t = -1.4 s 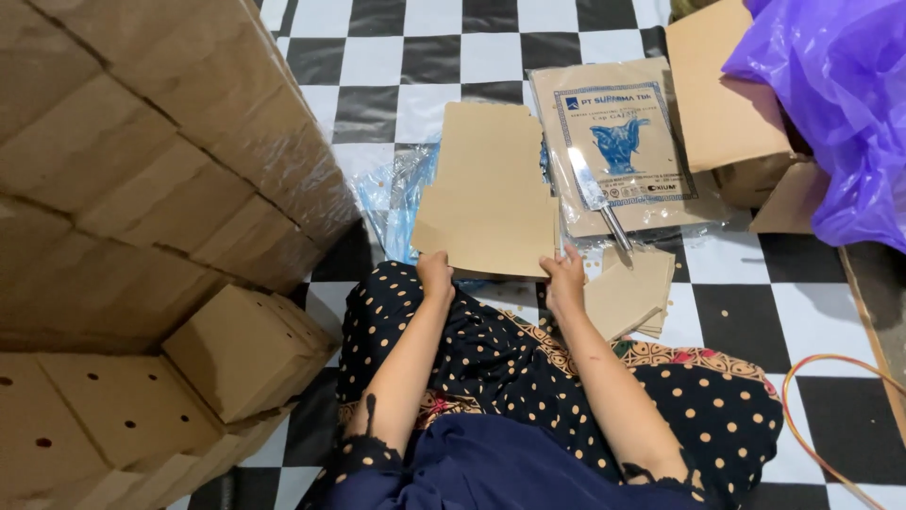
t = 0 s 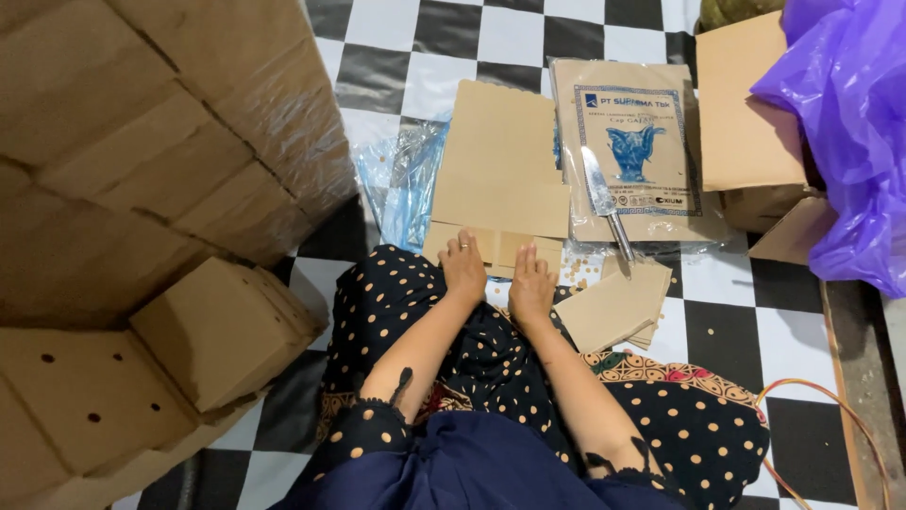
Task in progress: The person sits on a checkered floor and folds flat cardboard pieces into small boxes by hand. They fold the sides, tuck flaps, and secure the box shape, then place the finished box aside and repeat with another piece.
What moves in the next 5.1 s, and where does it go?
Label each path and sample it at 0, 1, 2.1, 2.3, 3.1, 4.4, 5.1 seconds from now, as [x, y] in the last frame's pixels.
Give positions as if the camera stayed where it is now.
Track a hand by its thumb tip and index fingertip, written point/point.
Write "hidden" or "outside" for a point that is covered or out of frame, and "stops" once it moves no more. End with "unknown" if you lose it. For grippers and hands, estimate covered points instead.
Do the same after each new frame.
left hand: [474, 260]/[470, 237] [482, 268]/[487, 240] [494, 247]/[485, 221] [516, 269]/[495, 225] [508, 282]/[512, 238] [510, 289]/[512, 235] [508, 288]/[506, 233]
right hand: [522, 275]/[521, 246] [533, 275]/[522, 238] [524, 239]/[547, 222] [522, 237]/[545, 221] [558, 264]/[570, 250] [529, 256]/[522, 228] [510, 232]/[516, 201]

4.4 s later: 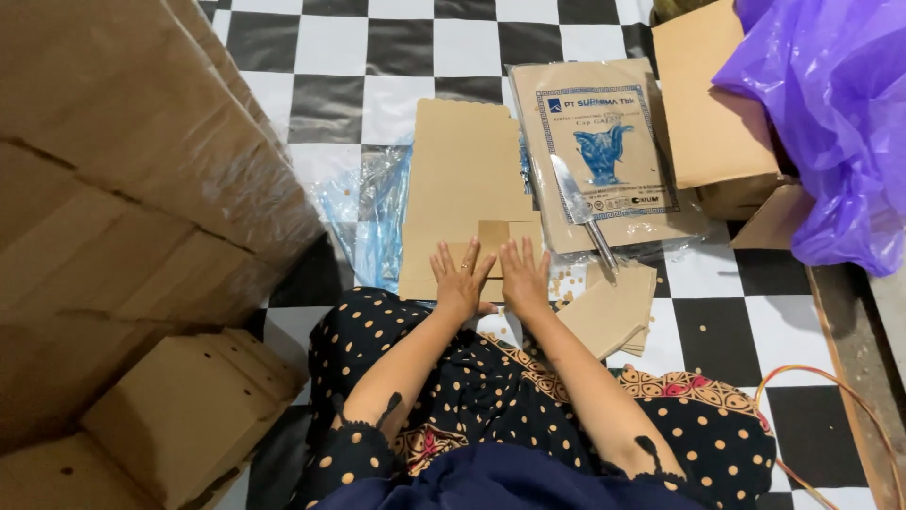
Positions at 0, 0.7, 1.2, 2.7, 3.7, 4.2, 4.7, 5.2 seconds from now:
left hand: [497, 312]/[493, 256] [495, 312]/[485, 254] [494, 306]/[479, 252] [482, 296]/[452, 252] [476, 293]/[459, 237] [464, 264]/[463, 259] [447, 274]/[446, 255] [450, 262]/[431, 230]
right hand: [513, 275]/[502, 247] [491, 250]/[492, 218] [515, 262]/[507, 254] [501, 261]/[513, 254] [492, 254]/[500, 232] [498, 290]/[502, 253] [521, 274]/[521, 264] [499, 266]/[519, 249]

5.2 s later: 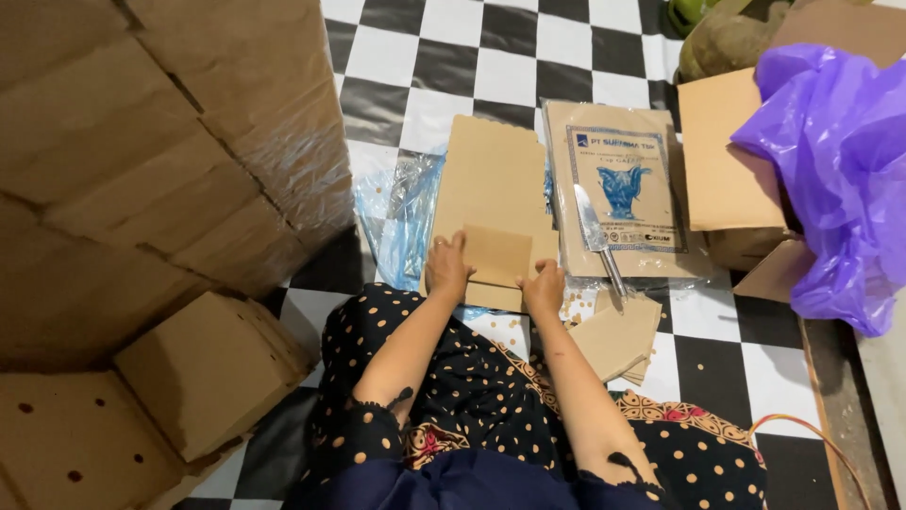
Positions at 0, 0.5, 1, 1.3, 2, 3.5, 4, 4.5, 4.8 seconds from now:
brown cardboard box blank: [494, 224] [491, 227] [491, 227] [493, 228] [507, 223] [500, 243] [503, 260] [497, 261] [492, 263]
left hand: [474, 269]/[461, 236] [502, 287]/[504, 258] [503, 289]/[504, 259] [503, 283]/[500, 257] [502, 267]/[486, 292] [501, 256]/[473, 230] [496, 269]/[501, 252] [506, 303]/[511, 277] [501, 304]/[507, 277]
right hand: [518, 280]/[538, 267] [535, 286]/[555, 276] [524, 302]/[518, 273] [527, 291]/[522, 265] [529, 253]/[530, 255] [516, 263]/[531, 232] [531, 331]/[529, 319] [545, 245]/[541, 243] [531, 250]/[542, 240]

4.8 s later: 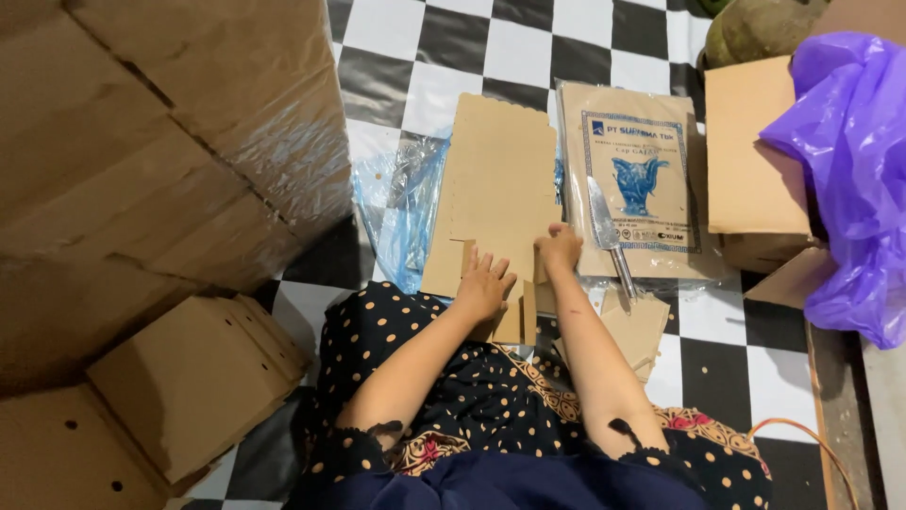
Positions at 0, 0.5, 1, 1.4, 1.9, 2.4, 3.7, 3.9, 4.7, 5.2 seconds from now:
left hand: [507, 305]/[514, 275] [498, 313]/[508, 286] [503, 312]/[507, 285] [509, 310]/[507, 288] [466, 244]/[460, 228] [460, 229]/[457, 218] [470, 218]/[478, 206] [478, 208]/[480, 205] [486, 194]/[481, 196] [485, 209]/[487, 208]
right hand: [538, 244]/[551, 234] [543, 244]/[546, 228] [529, 233]/[525, 227] [524, 247]/[526, 209] [519, 241]/[538, 222] [523, 243]/[540, 230] [529, 232]/[530, 207] [532, 218]/[532, 183] [529, 202]/[532, 203] [511, 223]/[513, 209]

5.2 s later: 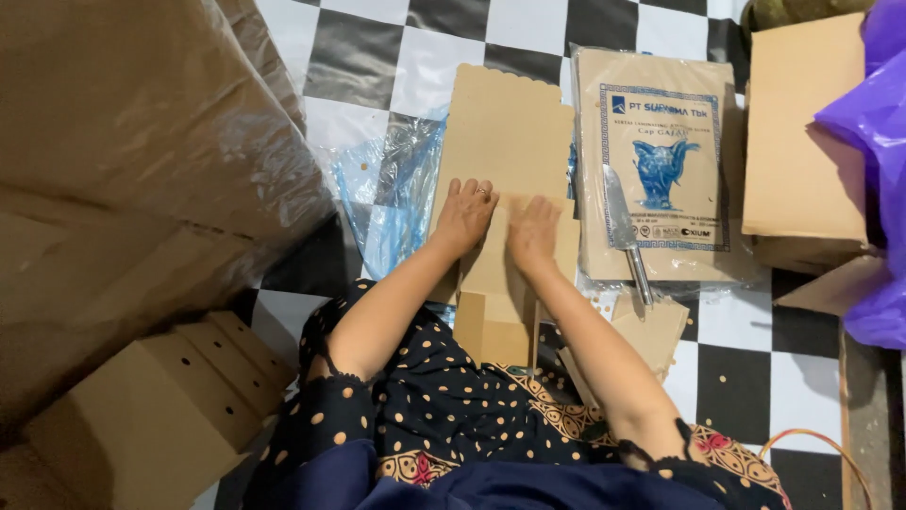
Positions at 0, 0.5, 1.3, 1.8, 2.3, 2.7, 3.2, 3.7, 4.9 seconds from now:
brown cardboard box blank: [498, 276] [497, 274] [512, 269] [515, 294] [518, 294] [509, 287] [508, 286] [525, 265] [508, 285]
left hand: [488, 207]/[491, 206] [479, 215]/[489, 194] [482, 178]/[478, 177] [478, 191]/[474, 193] [456, 187]/[487, 201] [481, 194]/[486, 200] [477, 197]/[480, 209] [492, 257]/[484, 252] [470, 264]/[475, 249]
right hand: [517, 219]/[520, 202] [518, 215]/[513, 199] [572, 186]/[573, 180] [589, 241]/[586, 208] [583, 226]/[583, 229] [562, 224]/[562, 230] [567, 227]/[564, 217] [596, 196]/[594, 200] [541, 268]/[517, 253]

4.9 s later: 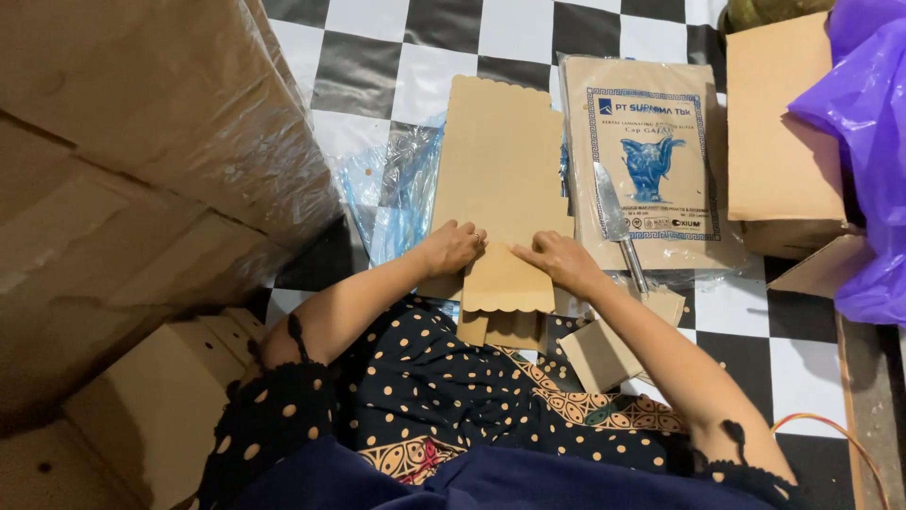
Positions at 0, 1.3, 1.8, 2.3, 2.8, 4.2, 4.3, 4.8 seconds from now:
brown cardboard box blank: [507, 278] [502, 246] [504, 261] [531, 294] [584, 373] [568, 336] [568, 335] [571, 348]
left hand: [470, 261]/[475, 246] [515, 294]/[513, 294] [509, 309]/[505, 312] [580, 319]/[588, 311] [629, 323]/[639, 302] [600, 321]/[580, 320] [603, 321]/[583, 320] [613, 336]/[620, 338]
right hand: [537, 259]/[513, 245] [526, 295]/[513, 289] [545, 329]/[545, 302] [625, 331]/[611, 317] [609, 359]/[662, 322] [606, 326]/[612, 327] [608, 326]/[619, 322] [619, 333]/[624, 332]

